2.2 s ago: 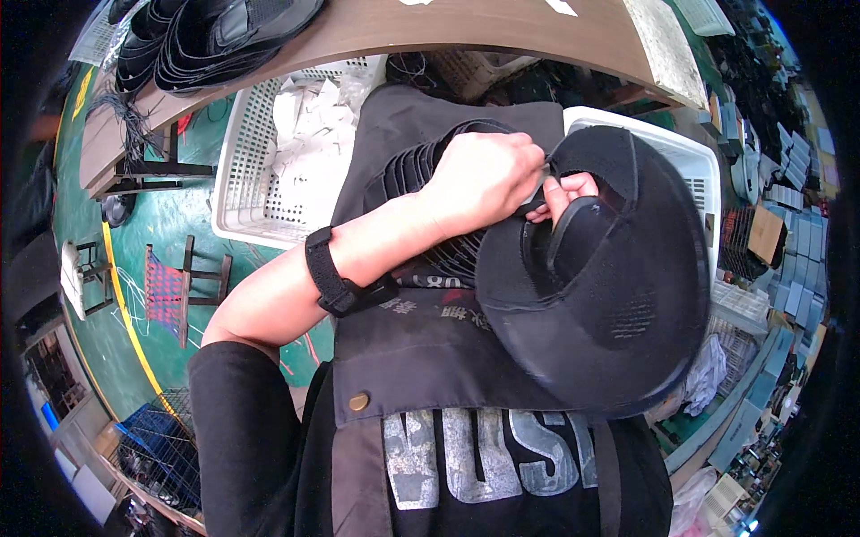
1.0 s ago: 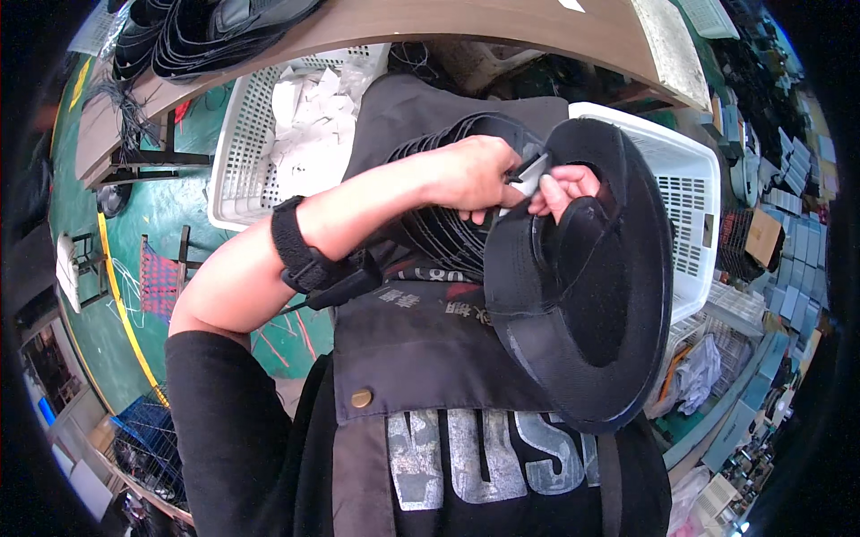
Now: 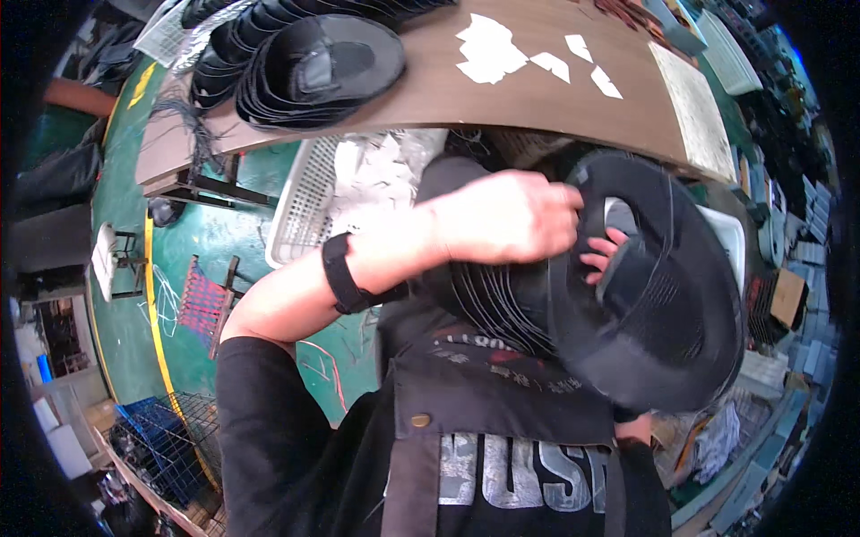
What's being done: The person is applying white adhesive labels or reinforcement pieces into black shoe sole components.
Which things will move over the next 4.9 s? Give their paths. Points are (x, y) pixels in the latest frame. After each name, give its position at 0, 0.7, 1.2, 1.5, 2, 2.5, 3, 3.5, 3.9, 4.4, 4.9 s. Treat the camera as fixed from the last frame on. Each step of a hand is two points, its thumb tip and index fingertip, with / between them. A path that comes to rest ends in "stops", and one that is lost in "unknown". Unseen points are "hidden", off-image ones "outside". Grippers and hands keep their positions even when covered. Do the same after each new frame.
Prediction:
black shoe upper: (645, 285) (325, 55) stops
black shoe upper: hidden (553, 280) (589, 293) (584, 304) (597, 322) (604, 317) (606, 315) (606, 321) (607, 320) (612, 319) (597, 330)
white reinforcement piece: hidden hidden hidden hidden hidden hidden hidden hidden (490, 74) (578, 246) (533, 259)
left hand: (539, 242)/(560, 227) (363, 127)/(385, 111) (509, 242)/(509, 219) (508, 246)/(505, 243) (536, 275)/(539, 279) (487, 81)/(481, 76) (479, 75)/(458, 62) (498, 79)/(470, 56) (494, 58)/(481, 56) (573, 245)/(559, 243) (529, 256)/(515, 241)
right hand: (594, 255)/(597, 235) (604, 293)/(613, 284) (662, 311)/(645, 286) (681, 310)/(649, 307) (548, 270)/(539, 261) (566, 247)/(561, 243) (560, 243)/(554, 240) (567, 249)/(561, 248) (572, 252)/(566, 251) (602, 260)/(594, 256) (566, 263)/(562, 260)

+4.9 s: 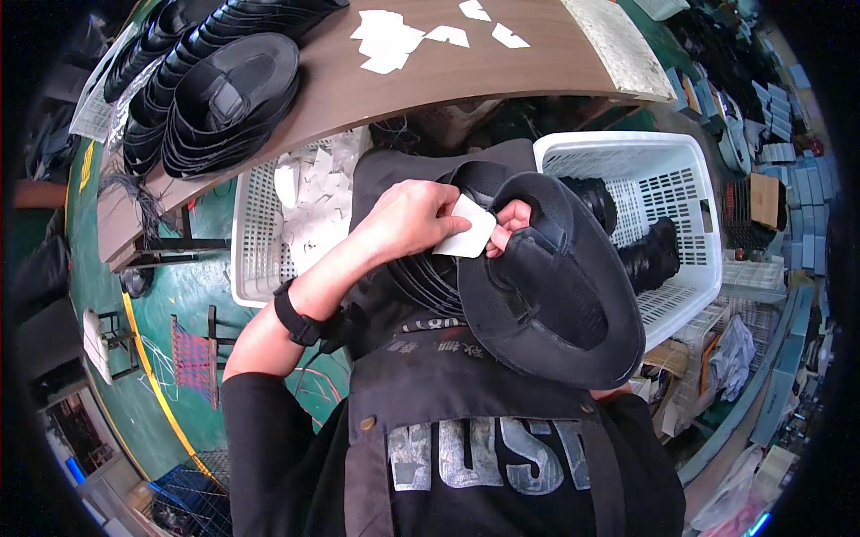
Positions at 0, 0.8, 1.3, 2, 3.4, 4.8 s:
black shoe upper: (554, 282) (564, 290) (571, 287) (569, 283) (323, 28) (239, 76)
black shoe upper: (478, 180) (478, 180) (478, 180) (478, 180) (478, 180) (545, 292)
white reinforcement piece: (466, 228) (446, 251) (466, 244) hidden hidden hidden
left hand: (461, 227)/(443, 215) (459, 253)/(434, 247) (464, 248)/(444, 231) (479, 238)/(469, 225) (245, 105)/(258, 84) (467, 194)/(468, 220)
right hand: (502, 224)/(498, 222) (475, 250)/(481, 268) (480, 245)/(486, 265) (482, 240)/(486, 259) (561, 223)/(571, 198) (504, 243)/(488, 241)

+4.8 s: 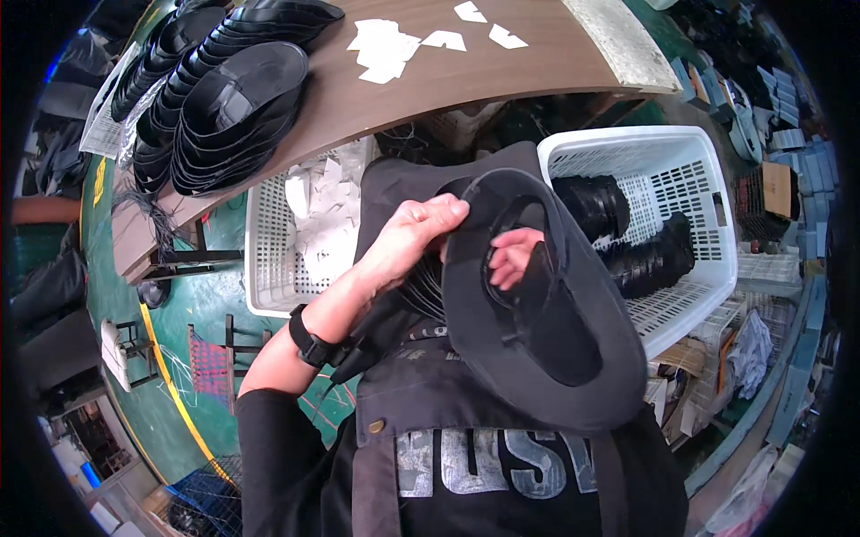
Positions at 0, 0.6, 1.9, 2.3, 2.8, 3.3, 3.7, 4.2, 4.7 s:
black shoe upper: (544, 298) (559, 266) (584, 257) (571, 264) (556, 299) (564, 313) (559, 321) (563, 326) (566, 319)
white reinforcement piece: hidden hidden (384, 77) (510, 213) (475, 233) (477, 255) (489, 261) (492, 252) (496, 244)
left hand: (461, 203)/(465, 229) (483, 205)/(482, 210) (384, 66)/(381, 66) (510, 212)/(490, 211) (483, 228)/(469, 221) (492, 254)/(485, 247) (488, 260)/(491, 230) (485, 277)/(472, 266) (480, 266)/(473, 259)
right hand: (504, 249)/(489, 247) (488, 221)/(494, 211) (528, 211)/(527, 211) (528, 225)/(526, 224) (493, 249)/(486, 245) (499, 266)/(509, 269) (493, 271)/(503, 276) (496, 279)/(505, 283) (487, 277)/(491, 263)

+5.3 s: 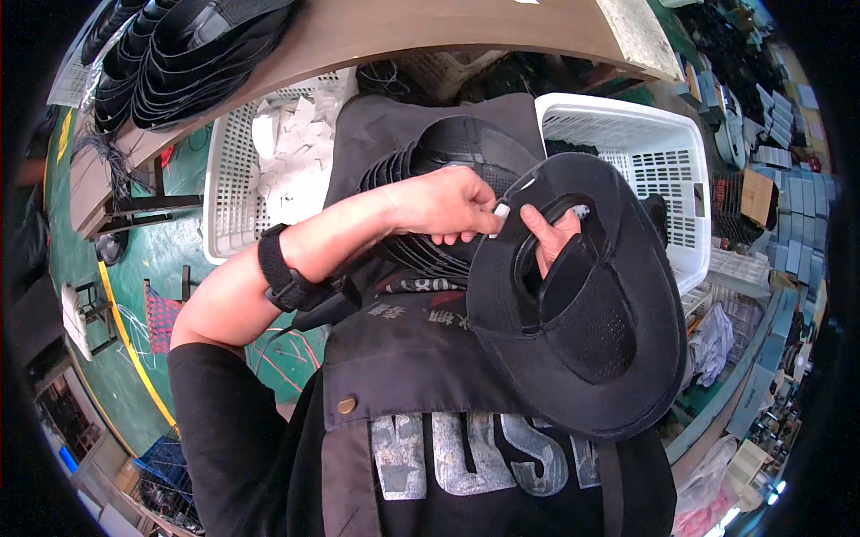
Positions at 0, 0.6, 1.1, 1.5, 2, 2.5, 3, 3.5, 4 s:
black shoe upper: (578, 295) (565, 297) (565, 287) (557, 283) (557, 289) (553, 299) (535, 299) (552, 299) (545, 301)
white reinforcement piece: (503, 211) (509, 205) (513, 190) (531, 160) (527, 170) (510, 175) (523, 180) (520, 189) (504, 198)
left hand: (497, 230)/(471, 236) (501, 213)/(485, 198) (491, 206)/(490, 197) (508, 172)/(515, 160) (514, 179)/(512, 171) (501, 187)/(490, 186) (514, 187)/(506, 180) (506, 199)/(499, 205) (505, 193)/(493, 186)
right hand: (525, 209)/(526, 192) (511, 220)/(513, 199) (530, 197)/(538, 173) (517, 195)/(518, 168) (507, 206)/(507, 178) (507, 210)/(502, 184) (517, 204)/(521, 182) (530, 201)/(522, 181) (520, 205)/(521, 185)

